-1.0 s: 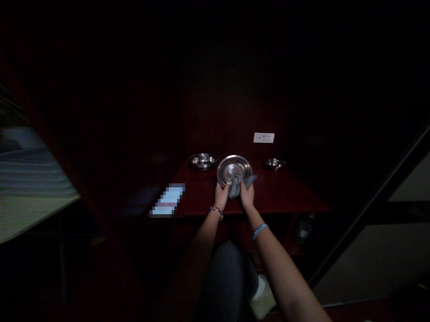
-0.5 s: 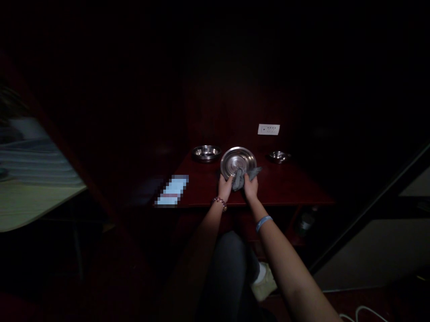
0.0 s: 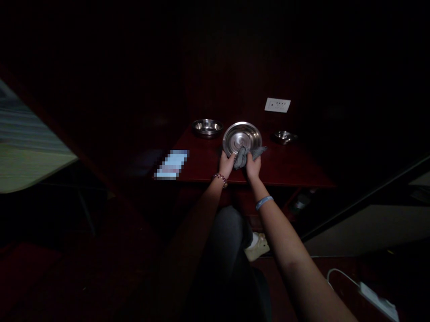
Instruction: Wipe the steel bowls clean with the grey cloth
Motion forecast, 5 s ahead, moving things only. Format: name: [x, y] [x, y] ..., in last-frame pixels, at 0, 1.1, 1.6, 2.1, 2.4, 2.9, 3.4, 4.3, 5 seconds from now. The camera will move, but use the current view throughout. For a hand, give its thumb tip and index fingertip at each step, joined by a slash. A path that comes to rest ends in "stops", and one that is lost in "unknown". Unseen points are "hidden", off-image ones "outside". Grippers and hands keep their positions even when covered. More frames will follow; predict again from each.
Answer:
left hand: [236, 153]/[232, 146] [233, 154]/[230, 148] [233, 154]/[229, 147] [231, 152]/[230, 148] [228, 148]/[226, 145] [238, 153]/[234, 148] unknown

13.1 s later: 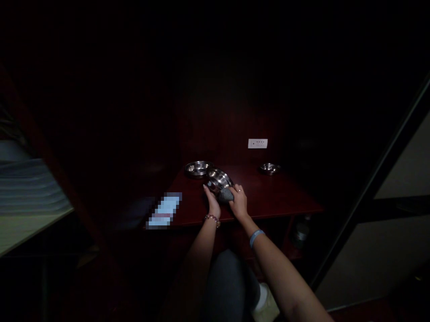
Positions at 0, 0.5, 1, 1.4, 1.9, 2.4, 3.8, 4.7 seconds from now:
steel bowl: [220, 182] [223, 179] [219, 183] [217, 183] [223, 185] [224, 186] [235, 186] [235, 188]
grey cloth: [227, 194] [234, 197] [241, 194] [243, 194] [242, 194] [238, 195] [246, 193] [247, 194]
right hand: [232, 197]/[225, 191] [234, 186]/[232, 188] [249, 183]/[240, 185] [255, 185]/[243, 185] [252, 187]/[242, 185] [244, 186]/[235, 186] [249, 187]/[242, 185] [249, 187]/[242, 185]

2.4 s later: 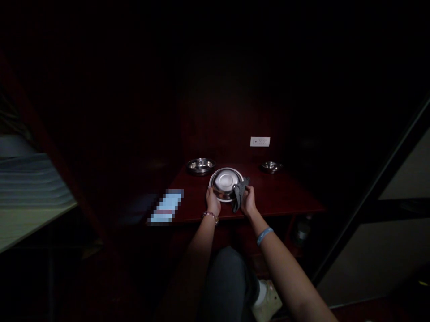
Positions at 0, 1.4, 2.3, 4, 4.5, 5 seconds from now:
steel bowl: [226, 184] [236, 184] [236, 186] [230, 185] [234, 185] [238, 184]
grey cloth: [240, 193] [247, 191] [249, 192] [243, 191] [246, 191] [249, 191]
left hand: [210, 186]/[215, 185] [225, 186]/[228, 187] [220, 184]/[222, 182] [214, 185]/[216, 182] [218, 184]/[218, 181] [228, 184]/[229, 185]
right hand: [245, 184]/[236, 184] [250, 185]/[243, 183] [251, 185]/[243, 183] [247, 183]/[240, 182] [249, 185]/[242, 184] [253, 186]/[246, 182]

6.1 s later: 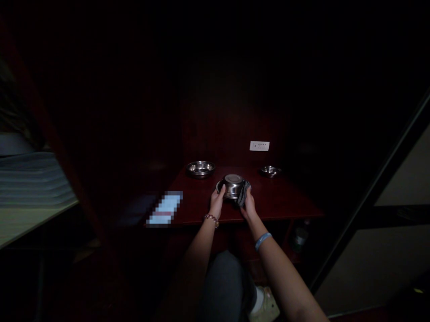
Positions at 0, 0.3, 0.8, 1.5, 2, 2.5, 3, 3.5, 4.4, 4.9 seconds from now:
left hand: [225, 185]/[226, 183] [222, 185]/[224, 183] [223, 185]/[224, 183] [234, 190]/[232, 189] [228, 187]/[230, 189] [222, 185]/[225, 186] [220, 185]/[224, 186] [228, 187]/[230, 190] [227, 186]/[229, 187] [221, 185]/[225, 186]

